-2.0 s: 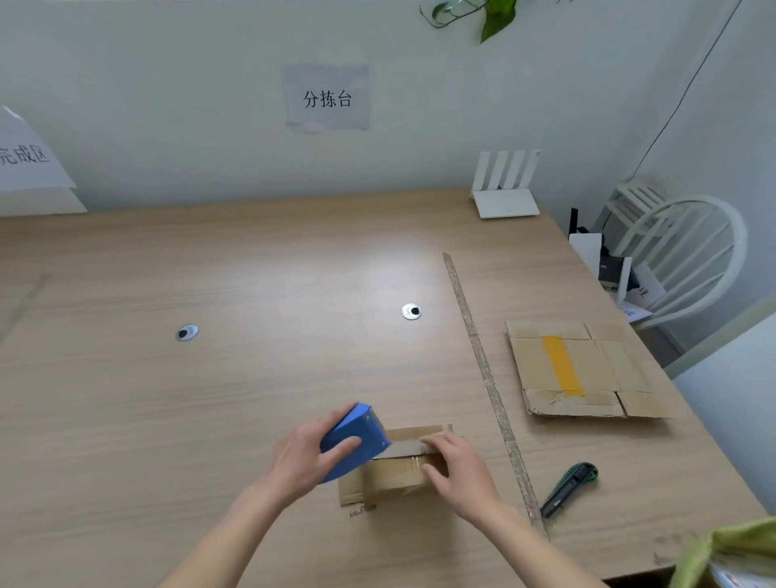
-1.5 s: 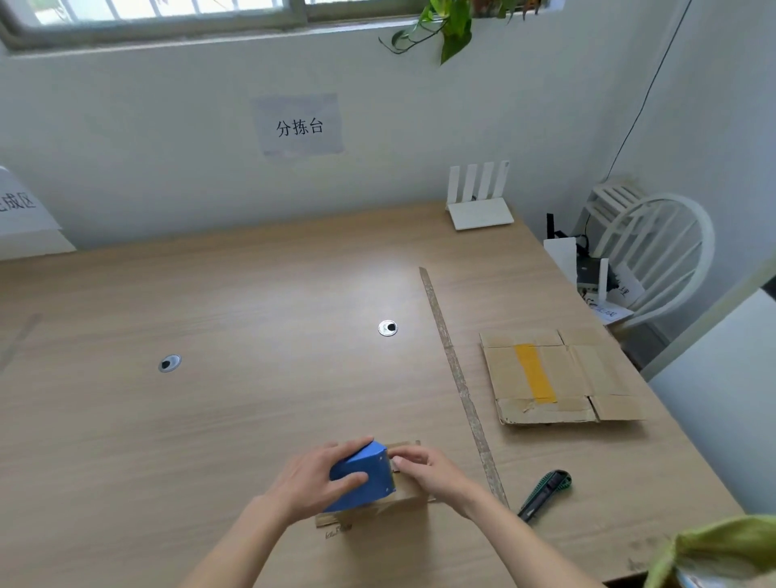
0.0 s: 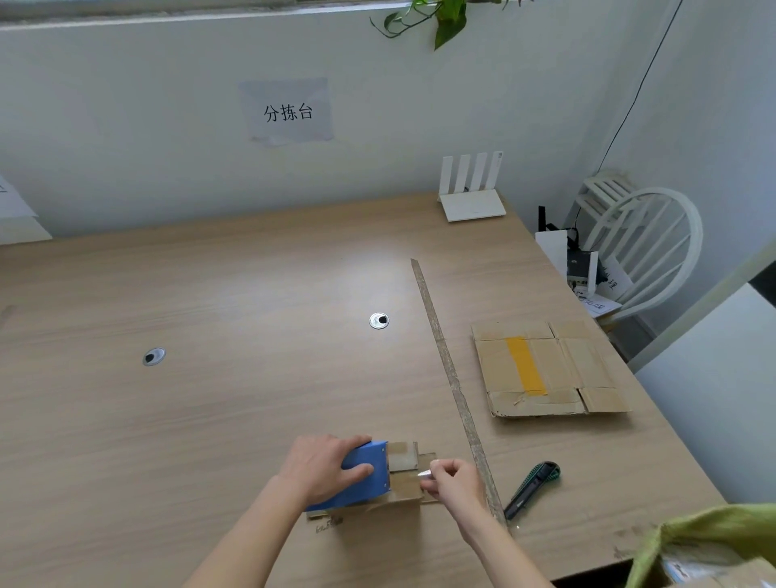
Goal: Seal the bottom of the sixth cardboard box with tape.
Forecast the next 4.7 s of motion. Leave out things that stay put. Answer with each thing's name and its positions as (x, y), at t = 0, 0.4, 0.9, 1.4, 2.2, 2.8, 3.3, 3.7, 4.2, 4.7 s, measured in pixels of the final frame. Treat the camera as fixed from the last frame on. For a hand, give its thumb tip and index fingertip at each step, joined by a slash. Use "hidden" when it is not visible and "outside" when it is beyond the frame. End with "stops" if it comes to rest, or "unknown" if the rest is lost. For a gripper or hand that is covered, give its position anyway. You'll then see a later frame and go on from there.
blue tape dispenser: (352, 476) (353, 480) (351, 477) (281, 484) (258, 475) (251, 473) (247, 468) (237, 462) (259, 477) (244, 496)
small cardboard box with white label: (376, 481) (376, 481) (374, 489) (355, 479) (350, 478) stops
left hand: (370, 458)/(371, 429) (371, 460)/(371, 432) (371, 459)/(371, 431) (307, 466)/(312, 439) (290, 462)/(298, 439) (284, 466)/(296, 448) (280, 464)/(292, 448) (273, 456)/(285, 439) (290, 472)/(298, 450) (285, 482)/(270, 475)
right hand: (435, 470)/(431, 472) (418, 479)/(418, 479) (382, 510)/(385, 432) (374, 495)/(392, 454) (377, 500)/(393, 457) (375, 503)/(389, 455) (373, 503)/(388, 457) (372, 501)/(388, 458) (373, 500)/(387, 456) (373, 503)/(390, 461)

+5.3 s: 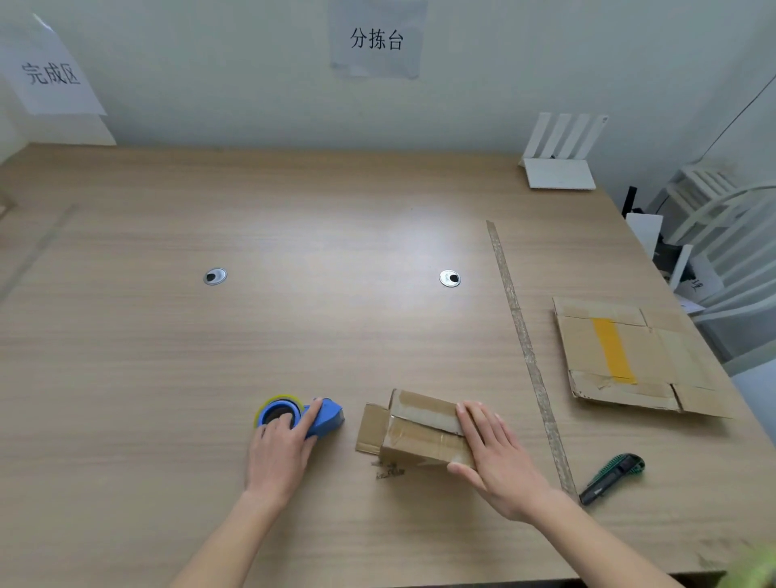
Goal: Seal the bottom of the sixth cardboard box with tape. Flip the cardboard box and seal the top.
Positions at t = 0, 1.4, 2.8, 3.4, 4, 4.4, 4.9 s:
blue tape dispenser: (299, 418) (305, 421) (397, 248) (482, 221) (358, 419) (365, 433) (364, 437)
small cardboard box with white label: (424, 432) (434, 393) stops
left hand: (309, 448)/(311, 406) (416, 405)/(411, 376) (398, 272)/(418, 196) (468, 229)/(474, 171) (383, 406)/(381, 378) (388, 419)/(386, 394) (387, 423)/(383, 398)
right hand: (452, 463)/(462, 405) (447, 426)/(462, 386) (450, 240)/(443, 195) (500, 217)/(491, 213) (461, 411)/(458, 402) (462, 431)/(464, 411) (458, 435)/(460, 419)

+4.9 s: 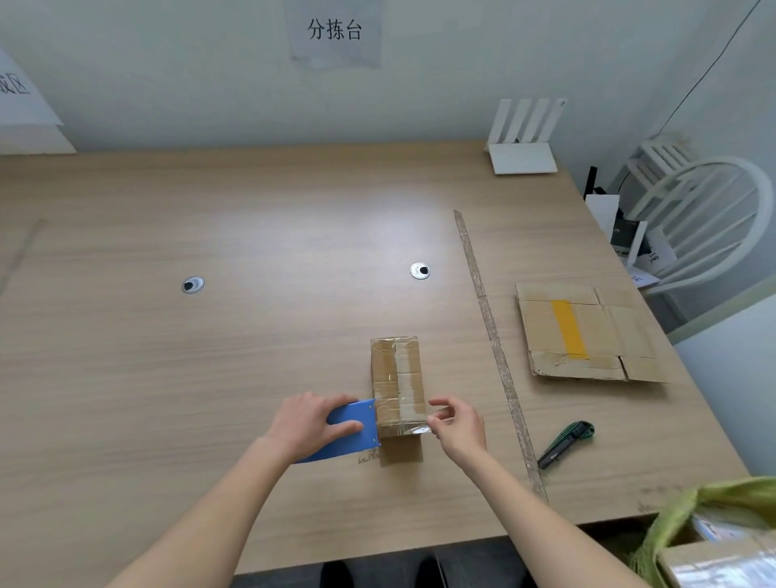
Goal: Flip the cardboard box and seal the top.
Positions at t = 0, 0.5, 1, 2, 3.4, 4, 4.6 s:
blue tape dispenser: (339, 432) (341, 432) (338, 433) (324, 427) (293, 430) (283, 434) (283, 434)
left hand: (360, 417)/(356, 395) (360, 419)/(357, 396) (358, 421)/(355, 396) (345, 417)/(344, 395) (308, 466)/(307, 417) (353, 428)/(345, 392) (392, 452)/(389, 403)
right hand: (427, 420)/(428, 406) (430, 421)/(427, 408) (397, 391)/(396, 365) (375, 416)/(387, 375) (363, 432)/(386, 378) (376, 441)/(390, 382) (398, 445)/(400, 394)

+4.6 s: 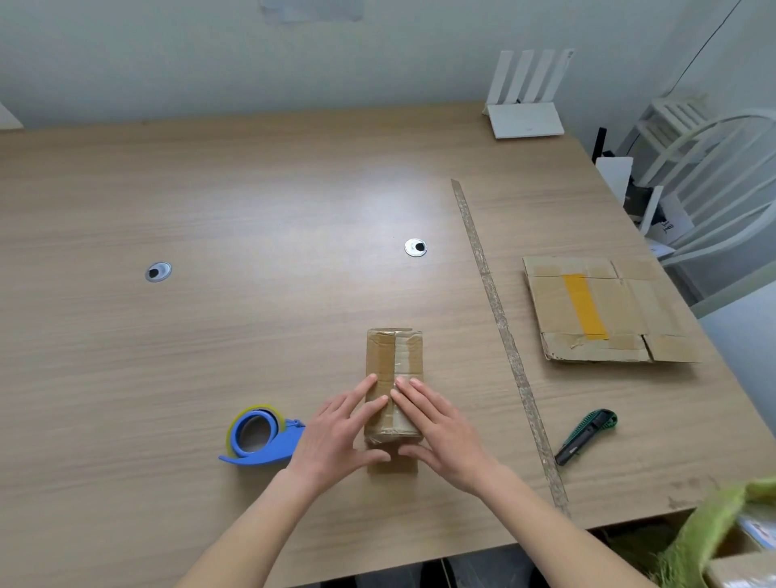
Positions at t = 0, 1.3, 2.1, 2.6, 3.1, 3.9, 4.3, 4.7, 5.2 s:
blue tape dispenser: (264, 439) (264, 439) (269, 437) (277, 418) (238, 300) (298, 415) (313, 443) (311, 445) (312, 438)
small cardboard box with white label: (394, 390) (400, 372) (382, 371) (381, 375) stops
left hand: (388, 455)/(383, 398) (398, 414)/(379, 368) (317, 446)/(290, 407) (304, 431)/(295, 388) (261, 321)/(263, 255) (330, 397)/(336, 357) (340, 416)/(340, 391) stops
right hand: (396, 448)/(396, 387) (408, 405)/(395, 379) (372, 399)/(392, 351) (365, 390)/(374, 345) (303, 296)/(295, 296) (442, 384)/(442, 390) (438, 400)/(436, 399) (430, 405)/(443, 375) (427, 402)/(438, 382)

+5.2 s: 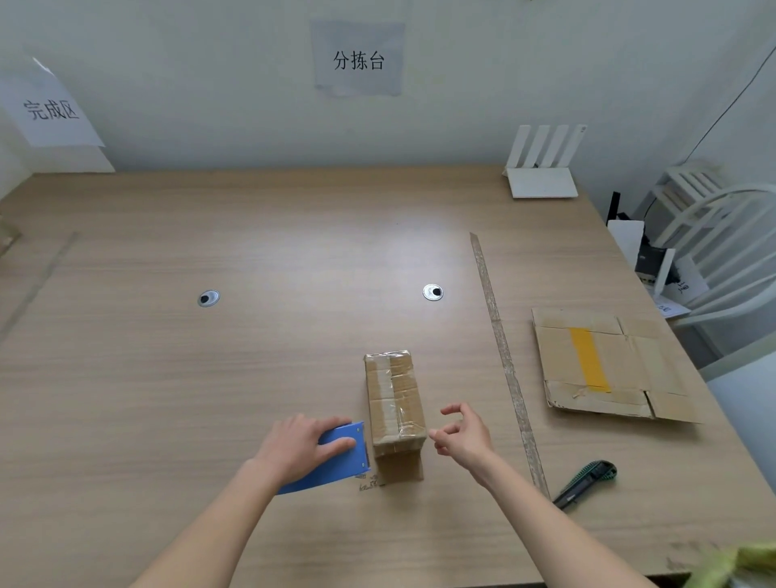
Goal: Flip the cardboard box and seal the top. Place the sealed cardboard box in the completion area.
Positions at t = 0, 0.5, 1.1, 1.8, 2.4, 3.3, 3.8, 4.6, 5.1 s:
blue tape dispenser: (327, 457) (330, 455) (319, 456) (327, 441) (298, 439) (287, 446) stops
left hand: (351, 434)/(351, 415) (352, 433)/(351, 414) (348, 442)/(351, 415) (359, 431)/(344, 419) (323, 474)/(320, 433) (385, 448)/(385, 417) (381, 458)/(384, 419) (378, 450)/(386, 419) (384, 435)/(381, 407)
right hand: (432, 435)/(443, 417) (433, 436)/(441, 419) (374, 433)/(384, 387) (370, 432)/(383, 388) (365, 450)/(380, 407) (400, 445)/(394, 404) (413, 452)/(397, 408) (420, 440)/(397, 410) (425, 436)/(397, 403)

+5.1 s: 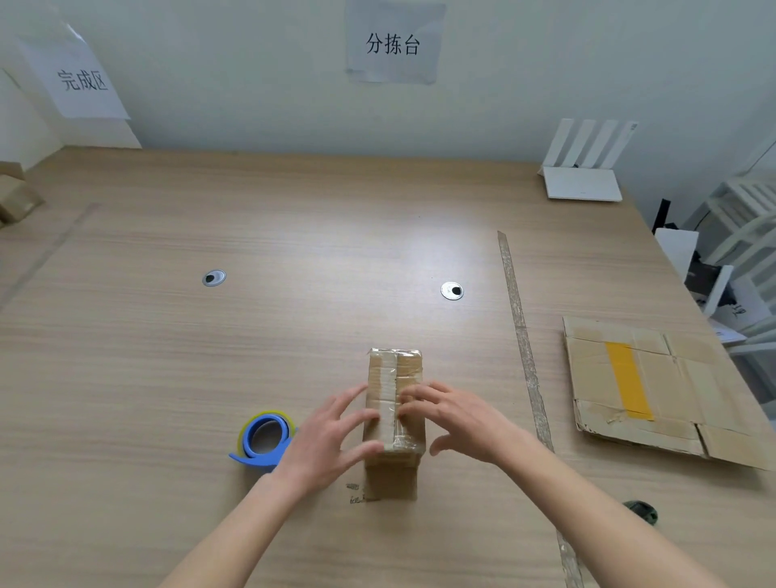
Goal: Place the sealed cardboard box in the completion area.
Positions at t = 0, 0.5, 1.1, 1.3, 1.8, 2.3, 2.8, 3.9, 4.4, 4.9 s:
small cardboard box with white label: (394, 410) (403, 347) outside outside outside outside outside outside stops
left hand: (381, 443)/(381, 410) (391, 384)/(373, 324) outside outside outside outside outside outside outside outside
right hand: (430, 449)/(401, 407) (413, 376)/(423, 321) outside outside outside outside outside outside outside outside

